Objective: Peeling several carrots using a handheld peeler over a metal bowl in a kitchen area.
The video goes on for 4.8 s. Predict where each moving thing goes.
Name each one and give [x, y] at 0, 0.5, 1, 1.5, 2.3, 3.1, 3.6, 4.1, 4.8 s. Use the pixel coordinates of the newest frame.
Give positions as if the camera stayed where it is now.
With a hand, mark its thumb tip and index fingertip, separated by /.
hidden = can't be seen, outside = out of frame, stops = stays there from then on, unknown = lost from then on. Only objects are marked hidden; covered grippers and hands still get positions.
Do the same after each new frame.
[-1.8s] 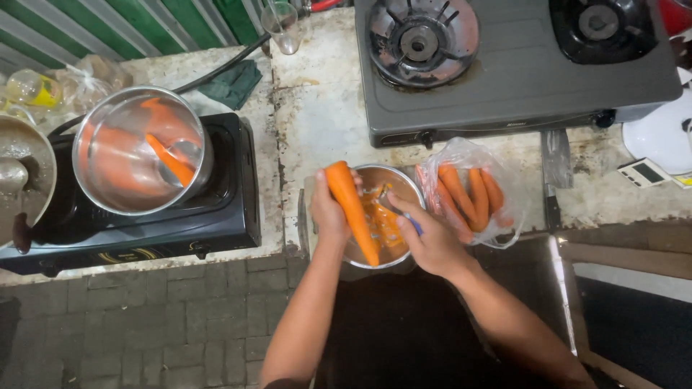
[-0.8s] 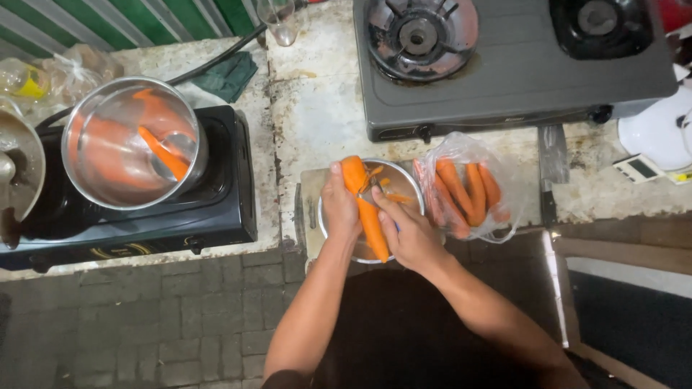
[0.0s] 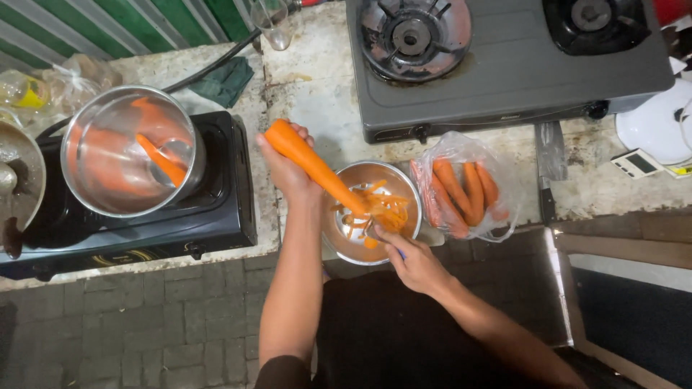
large orange carrot: [315, 168] [343, 191] [353, 203] [358, 207] [346, 187] [318, 175] [356, 209] [356, 211] [342, 188]
blue-handled peeler: [391, 244] [393, 228] [393, 206] [376, 194] [382, 220] [400, 241] [378, 201] [377, 202] [385, 236]
left hand: [256, 134]/[290, 124] [296, 159]/[332, 146] [322, 175]/[350, 176] [337, 174]/[355, 168] [316, 154]/[341, 156] [276, 141]/[306, 132] [326, 170]/[346, 163] [332, 166]/[353, 165] [302, 144]/[327, 144]
right hand: [386, 242]/[373, 226] [378, 228]/[389, 202] [385, 202]/[372, 186] [369, 194]/[355, 180] [378, 220]/[366, 208] [391, 236]/[378, 226] [370, 200]/[358, 186] [371, 199]/[358, 187] [377, 232]/[365, 222]

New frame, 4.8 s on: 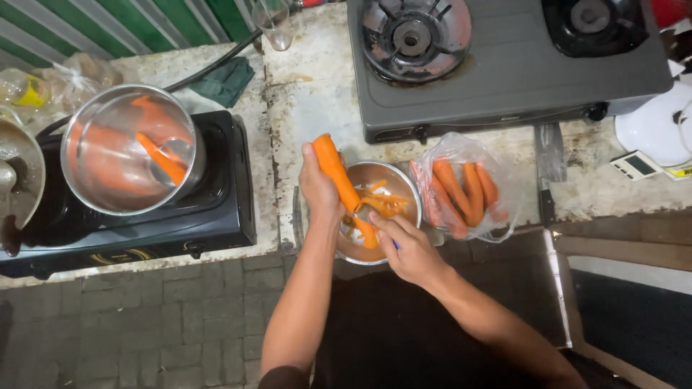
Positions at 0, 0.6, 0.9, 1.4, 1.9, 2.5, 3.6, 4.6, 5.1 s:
large orange carrot: [344, 187] [325, 171] [350, 204] [355, 207] [342, 186] [329, 174] [364, 219] [350, 196] [333, 171]
blue-handled peeler: [387, 234] [409, 247] [405, 210] [371, 196] [383, 222] [394, 238] [383, 202] [382, 223] [392, 236]
left hand: [305, 142]/[329, 143] [282, 139]/[312, 132] [317, 161]/[342, 157] [326, 163]/[343, 155] [305, 146]/[328, 139] [285, 135]/[310, 129] [343, 173]/[358, 168] [321, 150]/[343, 148] [293, 134]/[318, 127]
right hand: [379, 231]/[367, 221] [402, 233]/[391, 225] [394, 206]/[387, 191] [363, 196]/[349, 184] [373, 221]/[359, 209] [385, 237]/[373, 226] [374, 201]/[364, 189] [374, 219]/[364, 207] [384, 235]/[373, 225]

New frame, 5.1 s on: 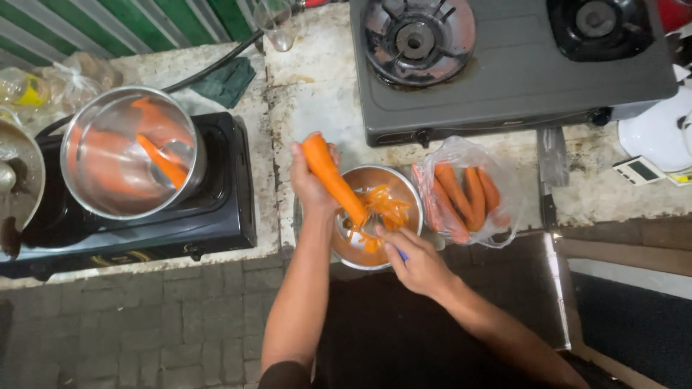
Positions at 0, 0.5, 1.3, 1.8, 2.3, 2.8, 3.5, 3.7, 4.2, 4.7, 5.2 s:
large orange carrot: [334, 179] [344, 187] [364, 207] [366, 207] [366, 206] [364, 208] [366, 215] [354, 202] [340, 181] [328, 193] [355, 216]
blue-handled peeler: [394, 245] [405, 232] [389, 201] [389, 202] [389, 202] [385, 200] [388, 217] [388, 227] [393, 239] [405, 223] [365, 199]
left hand: [295, 142]/[319, 135] [287, 152]/[321, 141] [334, 171]/[360, 179] [336, 171]/[362, 177] [335, 172]/[363, 179] [344, 170]/[363, 170] [342, 170]/[359, 168] [329, 160]/[340, 156] [303, 144]/[328, 143] [282, 153]/[314, 141] [326, 176]/[344, 170]
right hand: [385, 244]/[374, 234] [391, 227]/[399, 204] [381, 200]/[368, 181] [380, 200]/[370, 182] [380, 199]/[370, 183] [374, 196]/[365, 184] [378, 211]/[369, 201] [380, 216]/[370, 203] [386, 238]/[375, 224] [400, 222]/[389, 210] [358, 196]/[346, 183]

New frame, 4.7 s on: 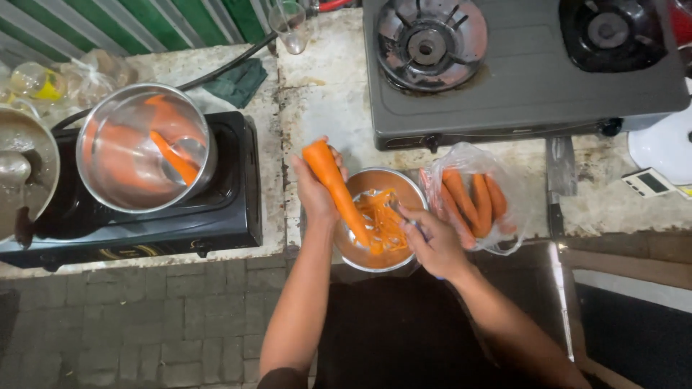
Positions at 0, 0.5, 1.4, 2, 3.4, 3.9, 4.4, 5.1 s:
large orange carrot: [338, 192] [364, 216] [347, 195] [340, 194] [340, 189] [352, 200] [330, 205] [329, 205]
blue-handled peeler: [414, 225] [377, 199] [392, 244] [416, 230] [403, 257] [424, 248] [414, 237] [399, 239]
left hand: [295, 152]/[327, 140] [337, 176]/[355, 171] [304, 159]/[327, 150] [303, 154]/[328, 142] [293, 152]/[309, 145] [336, 155]/[327, 159] [305, 166]/[302, 174] [304, 166]/[309, 174]
right hand: [409, 223]/[399, 211] [369, 196]/[358, 183] [383, 241]/[373, 230] [404, 226]/[397, 214] [396, 256]/[387, 248] [414, 226]/[409, 215] [403, 238]/[396, 228] [397, 245]/[385, 240]

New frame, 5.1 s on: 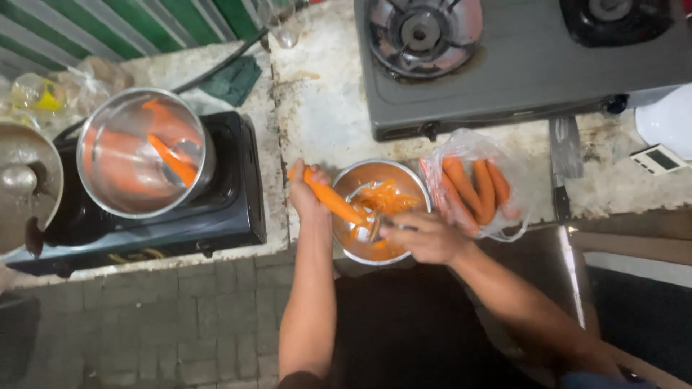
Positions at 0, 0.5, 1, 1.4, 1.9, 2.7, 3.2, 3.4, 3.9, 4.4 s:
large orange carrot: [328, 197] [334, 196] [373, 246] [360, 227] [363, 232] [353, 230] [353, 215] [358, 208] [347, 223] [336, 199]
blue-handled peeler: [398, 227] [411, 228] [423, 213] [436, 199] [424, 196] [435, 182] [417, 202] [414, 199] [426, 196] [420, 232]
left hand: [300, 159]/[305, 167] [289, 166]/[299, 169] [368, 283]/[382, 241] [386, 223]/[374, 233] [380, 228]/[376, 231] [370, 224]/[370, 225] [371, 209]/[362, 202] [381, 200]/[378, 196] [369, 215]/[361, 209] [303, 162]/[314, 174]
right hand: [396, 233]/[384, 229] [395, 220]/[396, 188] [397, 223]/[393, 204] [428, 218]/[421, 200] [382, 212]/[418, 206] [396, 194]/[420, 192] [398, 199]/[410, 203] [395, 199]/[406, 204] [408, 197]/[426, 208] [398, 231]/[400, 209]

